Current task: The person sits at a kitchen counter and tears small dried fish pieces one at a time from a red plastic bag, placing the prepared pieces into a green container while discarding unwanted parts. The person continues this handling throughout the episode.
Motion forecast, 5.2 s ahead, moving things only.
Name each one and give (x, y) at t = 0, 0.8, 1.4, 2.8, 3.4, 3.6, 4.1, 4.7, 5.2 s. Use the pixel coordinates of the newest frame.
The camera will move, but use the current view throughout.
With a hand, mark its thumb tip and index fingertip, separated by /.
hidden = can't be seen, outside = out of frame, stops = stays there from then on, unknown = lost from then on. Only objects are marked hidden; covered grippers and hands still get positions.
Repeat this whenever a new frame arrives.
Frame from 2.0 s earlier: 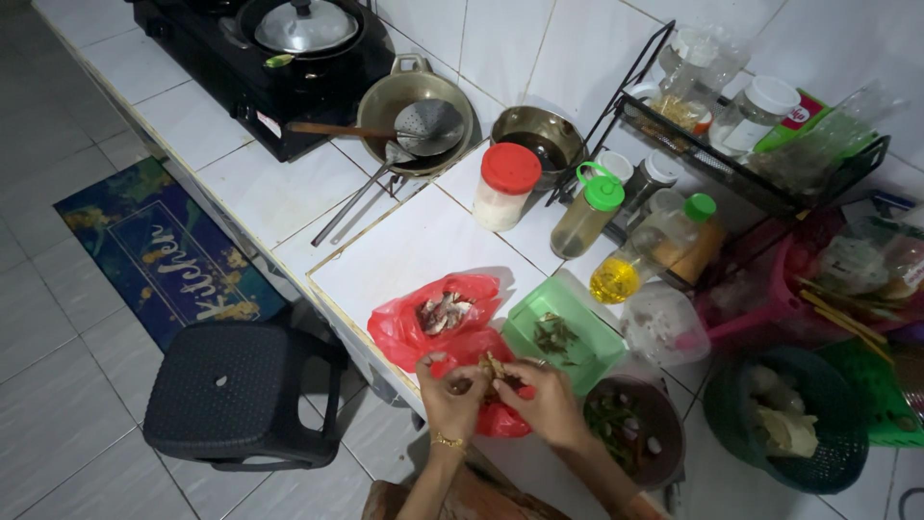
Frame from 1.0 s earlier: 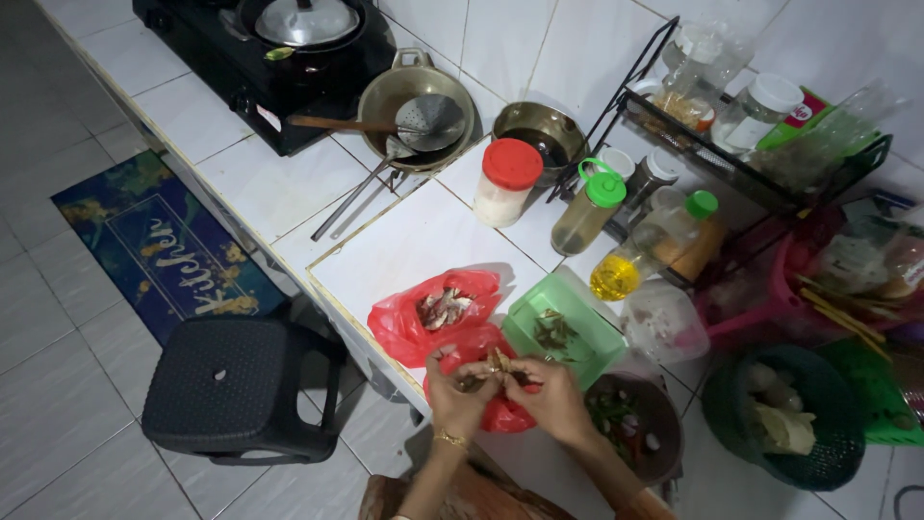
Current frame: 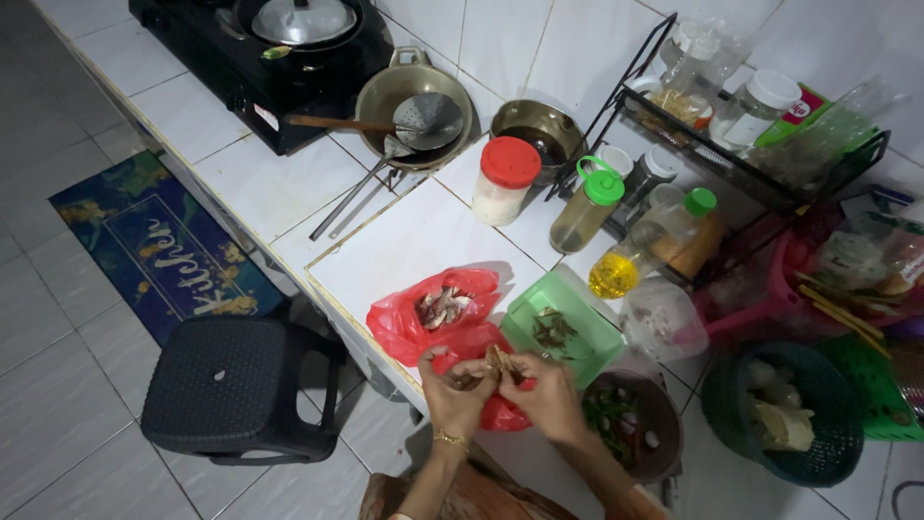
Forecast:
small dried fish: (500, 361) (497, 359) (499, 361) (504, 353) (535, 326) (545, 320) (542, 325) (550, 323) (551, 321)
left hand: (494, 373)/(452, 347) (486, 370)/(448, 353) (484, 368)/(446, 357) (501, 352)/(474, 335) (534, 323)/(504, 313) (543, 318)/(512, 309) (544, 320)/(518, 308) (555, 325)/(539, 317) (555, 326)/(526, 298)
right hand: (505, 379)/(508, 357) (506, 376)/(506, 359) (504, 370)/(512, 357) (515, 356)/(509, 346) (568, 323)/(568, 319) (555, 329)/(547, 325) (576, 331)/(567, 329) (572, 320)/(563, 317) (570, 313)/(560, 318)

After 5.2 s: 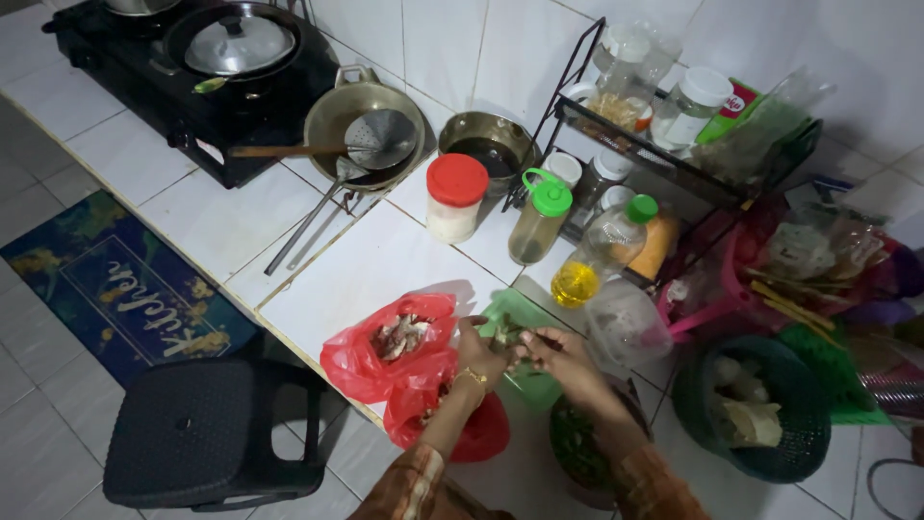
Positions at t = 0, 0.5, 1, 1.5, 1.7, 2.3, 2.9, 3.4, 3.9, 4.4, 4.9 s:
small dried fish: (511, 344) (515, 347) (529, 343) (471, 387) (456, 401) (452, 399) (448, 408) (454, 412) (446, 398) (439, 402) (438, 407)
left hand: (517, 348)/(486, 321) (511, 341)/(483, 329) (519, 330)/(491, 321) (451, 375)/(450, 367) (438, 397)/(424, 384) (447, 403)/(424, 382) (443, 406)/(412, 382) (444, 404)/(408, 385) (434, 395)/(405, 386) (436, 401)/(403, 388) (447, 402)/(412, 391)
right hand: (528, 336)/(519, 340) (540, 354)/(527, 346) (541, 341)/(541, 328) (480, 386)/(475, 378) (468, 404)/(464, 394) (453, 401)/(455, 390) (455, 406)/(454, 395) (466, 398)/(464, 393) (475, 395)/(473, 389) (452, 400)/(450, 389) (458, 411)/(461, 395)

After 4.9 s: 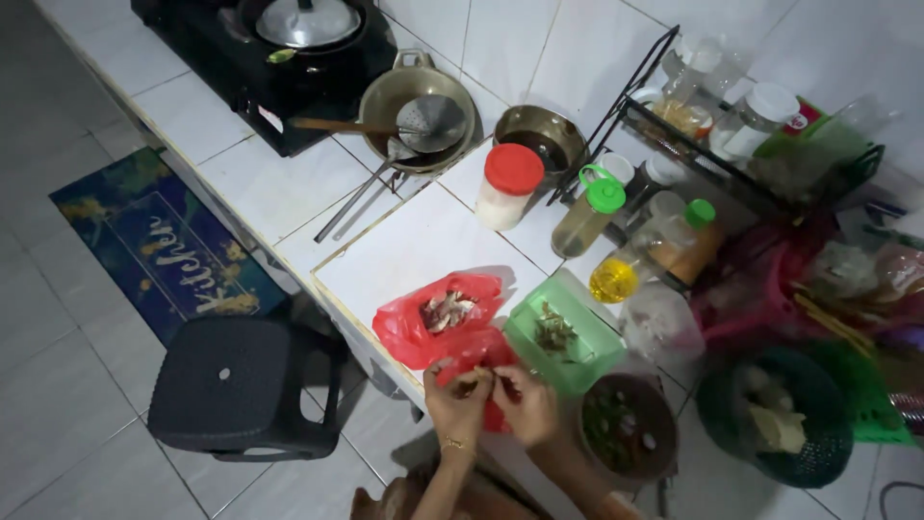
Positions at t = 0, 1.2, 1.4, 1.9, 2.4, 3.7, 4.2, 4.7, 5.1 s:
small dried fish: (478, 377) (486, 378) (484, 377) (478, 378) (495, 361) (561, 321) (560, 330) (569, 337) (557, 342)
left hand: (487, 373)/(454, 359) (486, 378)/(453, 366) (478, 377)/(448, 370) (467, 382)/(438, 362) (499, 369)/(462, 339) (561, 323)/(526, 300) (556, 333)/(525, 305) (568, 337)/(534, 309) (552, 338)/(522, 313)
right hand: (497, 383)/(500, 368) (508, 374)/(502, 369) (513, 372)/(505, 367) (508, 374)/(507, 364) (509, 369)/(513, 361) (567, 332)/(566, 328) (583, 329)/(585, 322) (583, 334)/(570, 343) (586, 338)/(582, 343)

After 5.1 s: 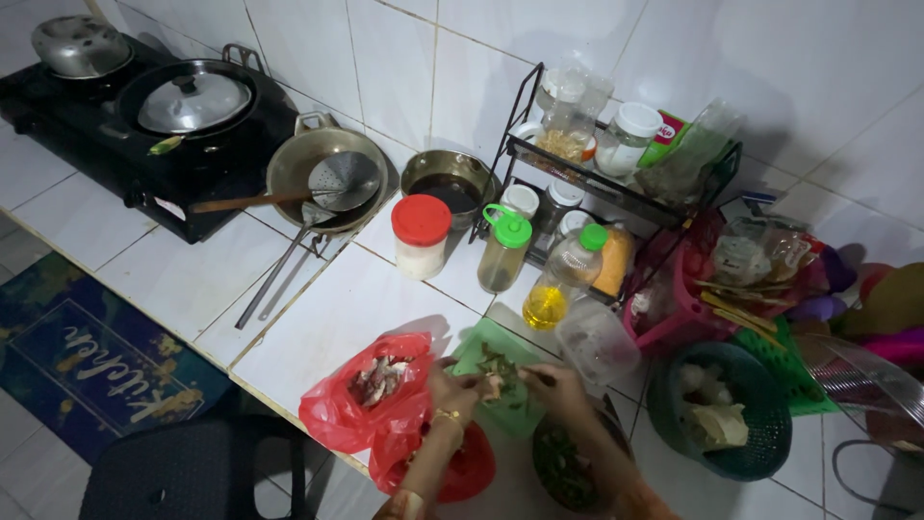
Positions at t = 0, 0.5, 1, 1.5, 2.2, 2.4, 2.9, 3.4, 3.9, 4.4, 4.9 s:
small dried fish: hidden hidden hidden hidden hidden hidden hidden hidden (369, 388) (424, 418) (427, 441)
left hand: (490, 380)/(457, 359) (499, 378)/(466, 349) (511, 371)/(485, 354) (516, 374)/(485, 347) (515, 373)/(478, 348) (514, 372)/(480, 346) (502, 376)/(474, 346) (396, 439)/(361, 430) (393, 456)/(369, 441) (402, 428)/(380, 416) (415, 443)/(386, 425)
right hand: (521, 374)/(520, 378) (520, 367)/(518, 366) (522, 370)/(518, 371) (519, 370)/(517, 370) (517, 374)/(516, 367) (517, 371)/(516, 373) (527, 371)/(523, 358) (381, 398)/(367, 392) (378, 390)/(368, 381) (445, 405)/(444, 392) (437, 441)/(433, 438)

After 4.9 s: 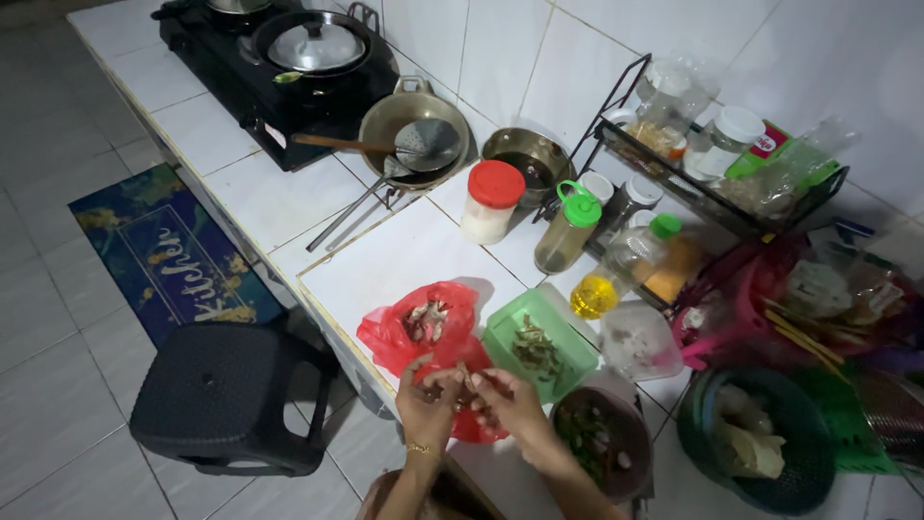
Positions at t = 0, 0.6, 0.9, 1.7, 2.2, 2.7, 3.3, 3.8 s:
right hand: (478, 379)/(473, 378) (471, 385)/(470, 371) (476, 388)/(470, 374) (482, 390)/(476, 376) (485, 391)/(477, 384) (487, 387)/(479, 383) (489, 385)/(479, 386) (498, 376)/(487, 379)

